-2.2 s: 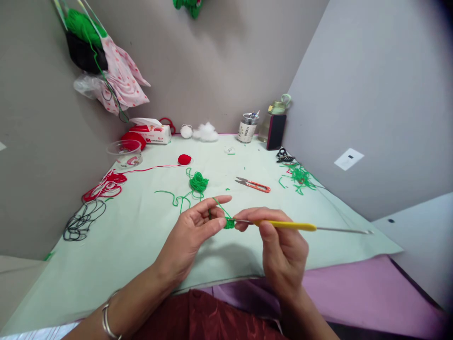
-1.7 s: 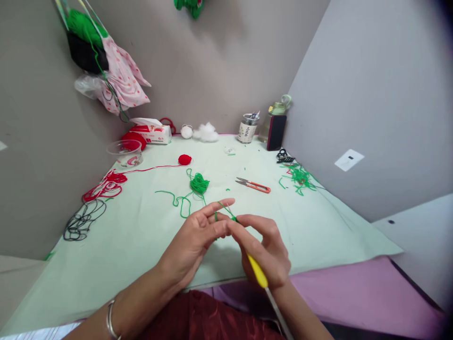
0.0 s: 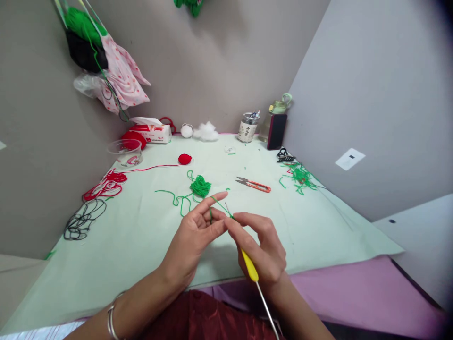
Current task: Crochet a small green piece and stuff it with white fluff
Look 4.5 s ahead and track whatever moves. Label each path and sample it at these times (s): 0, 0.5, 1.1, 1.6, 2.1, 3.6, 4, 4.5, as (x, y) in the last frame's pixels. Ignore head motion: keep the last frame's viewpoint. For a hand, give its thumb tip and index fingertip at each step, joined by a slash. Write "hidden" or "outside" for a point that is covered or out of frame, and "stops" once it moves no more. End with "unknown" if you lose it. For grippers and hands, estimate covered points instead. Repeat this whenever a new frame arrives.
yellow-handled crochet hook: (251, 266) (286, 226) (279, 230) (277, 221) (278, 212) (282, 225) (276, 236) (278, 212)
left hand: (233, 216)/(228, 194) (229, 213)/(228, 195) (238, 218)/(233, 196) (236, 218)/(236, 200) (231, 212)/(234, 203) (234, 217)/(236, 199) (232, 212)/(236, 202) (232, 214)/(232, 198)
right hand: (234, 233)/(222, 223) (257, 217)/(243, 216) (244, 221)/(233, 215) (249, 213)/(238, 212) (259, 208)/(248, 210) (255, 216)/(243, 215) (248, 223)/(237, 216) (259, 210)/(246, 211)

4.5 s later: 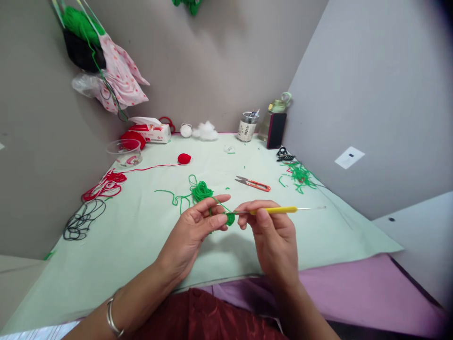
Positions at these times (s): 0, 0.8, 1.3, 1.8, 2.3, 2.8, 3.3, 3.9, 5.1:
yellow-handled crochet hook: (277, 211) (277, 240) (261, 250) (280, 205) (267, 252) (293, 226) (287, 218) (276, 214) (284, 210)
right hand: (258, 208)/(245, 210) (248, 223)/(235, 218) (242, 222)/(231, 214) (262, 206)/(249, 210) (241, 225)/(228, 218) (260, 220)/(245, 217) (260, 213)/(246, 212) (252, 209)/(239, 209) (268, 208)/(252, 212)

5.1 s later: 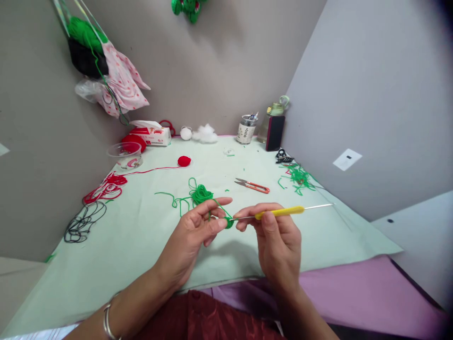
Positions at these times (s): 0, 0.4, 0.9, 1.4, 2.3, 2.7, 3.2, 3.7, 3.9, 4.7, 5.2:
yellow-handled crochet hook: (282, 212) (249, 270) (271, 240) (274, 217) (271, 209) (277, 227) (276, 219) (261, 228) (274, 201) (221, 170) (220, 170)
small green crochet piece: (229, 222) (229, 219) (231, 220) (228, 220) (227, 217) (222, 216) (217, 210) (221, 209) (219, 207) (206, 185) (204, 183)
left hand: (231, 216)/(232, 199) (231, 216)/(230, 198) (234, 216)/(231, 200) (231, 217)/(232, 200) (228, 215)/(229, 200) (223, 212)/(225, 197) (221, 203)/(224, 191) (222, 202)/(227, 194) (222, 204)/(225, 191) (209, 180)/(207, 176) (207, 177)/(207, 177)
right hand: (266, 210)/(250, 214) (236, 233)/(222, 226) (240, 223)/(229, 216) (247, 212)/(235, 211) (247, 206)/(235, 208) (246, 218)/(231, 219) (244, 209)/(230, 207) (237, 211)/(225, 206) (245, 199)/(233, 202) (207, 169)/(200, 178) (209, 167)/(201, 177)

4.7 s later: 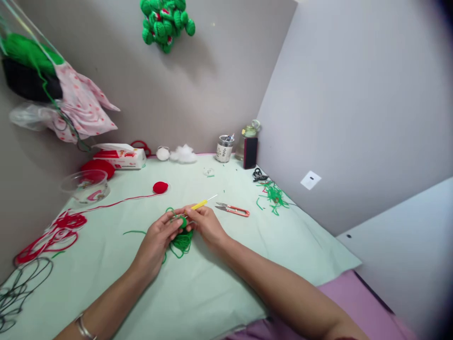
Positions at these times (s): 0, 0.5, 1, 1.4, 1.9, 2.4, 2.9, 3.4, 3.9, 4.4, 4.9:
yellow-handled crochet hook: (200, 205) (198, 203) (193, 205) (188, 201) (200, 210) (216, 212) (218, 214) (221, 222) (192, 279) (200, 254) (214, 218)
small green crochet piece: (183, 223) (182, 219) (181, 220) (174, 217) (177, 225) (186, 229) (183, 232) (179, 235) (179, 234) (178, 242) (184, 232)
left hand: (187, 218)/(185, 211) (184, 213)/(185, 209) (182, 214)/(185, 212) (176, 210)/(179, 209) (177, 224)/(179, 213) (186, 228)/(187, 214) (181, 232)/(183, 212) (178, 234)/(180, 216) (180, 232)/(185, 212) (181, 229)/(184, 210) (185, 234)/(188, 212)
right hand: (184, 208)/(177, 215) (187, 202)/(178, 212) (181, 206)/(178, 214) (175, 203)/(173, 210) (181, 213)/(179, 214) (196, 214)/(190, 219) (200, 217)/(193, 220) (200, 224)/(186, 231) (186, 247)/(163, 250) (185, 237)/(168, 236) (192, 221)/(185, 224)

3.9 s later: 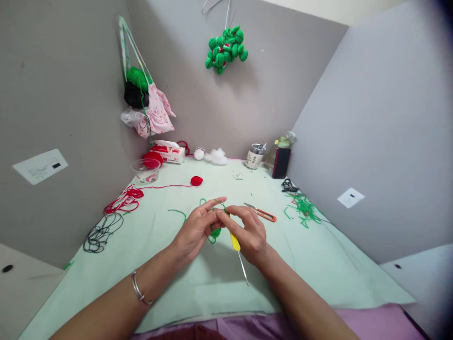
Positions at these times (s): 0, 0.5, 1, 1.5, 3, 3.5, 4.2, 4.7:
yellow-handled crochet hook: (236, 243) (241, 229) (255, 203) (257, 211) (253, 190) (254, 190) (260, 188) (255, 193)
small green crochet piece: (225, 211) (221, 219) (228, 211) (224, 213) (224, 192) (227, 197) (225, 196) (229, 207)
left hand: (226, 208)/(227, 198) (226, 208)/(226, 196) (230, 211)/(230, 197) (225, 211)/(225, 197) (224, 191)/(223, 180) (229, 195)/(230, 184) (227, 194)/(229, 183) (231, 205)/(232, 195)
right hand: (230, 220)/(216, 217) (228, 215)/(218, 209) (237, 202)/(230, 204) (238, 210)/(228, 211) (235, 189)/(228, 192) (236, 189)/(229, 191) (241, 186)/(234, 191) (242, 194)/(235, 200)

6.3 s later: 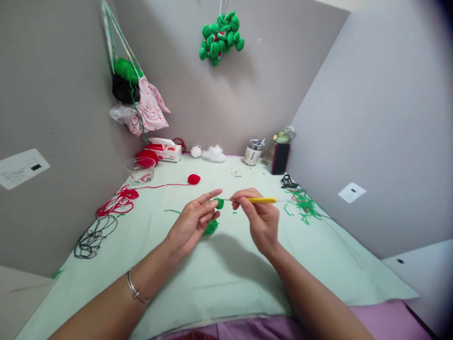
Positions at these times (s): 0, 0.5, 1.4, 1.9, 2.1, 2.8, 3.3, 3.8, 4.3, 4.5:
yellow-handled crochet hook: (261, 200) (252, 204) (259, 193) (258, 198) (255, 200) (256, 197) (256, 191) (243, 225) (257, 197) (255, 197)
right hand: (240, 199)/(231, 201) (234, 201)/(225, 201) (242, 194)/(233, 201) (239, 198)/(229, 203) (238, 199)/(227, 204) (238, 196)/(229, 202) (242, 192)/(231, 200) (228, 214)/(216, 213) (239, 196)/(231, 202) (235, 198)/(227, 203)

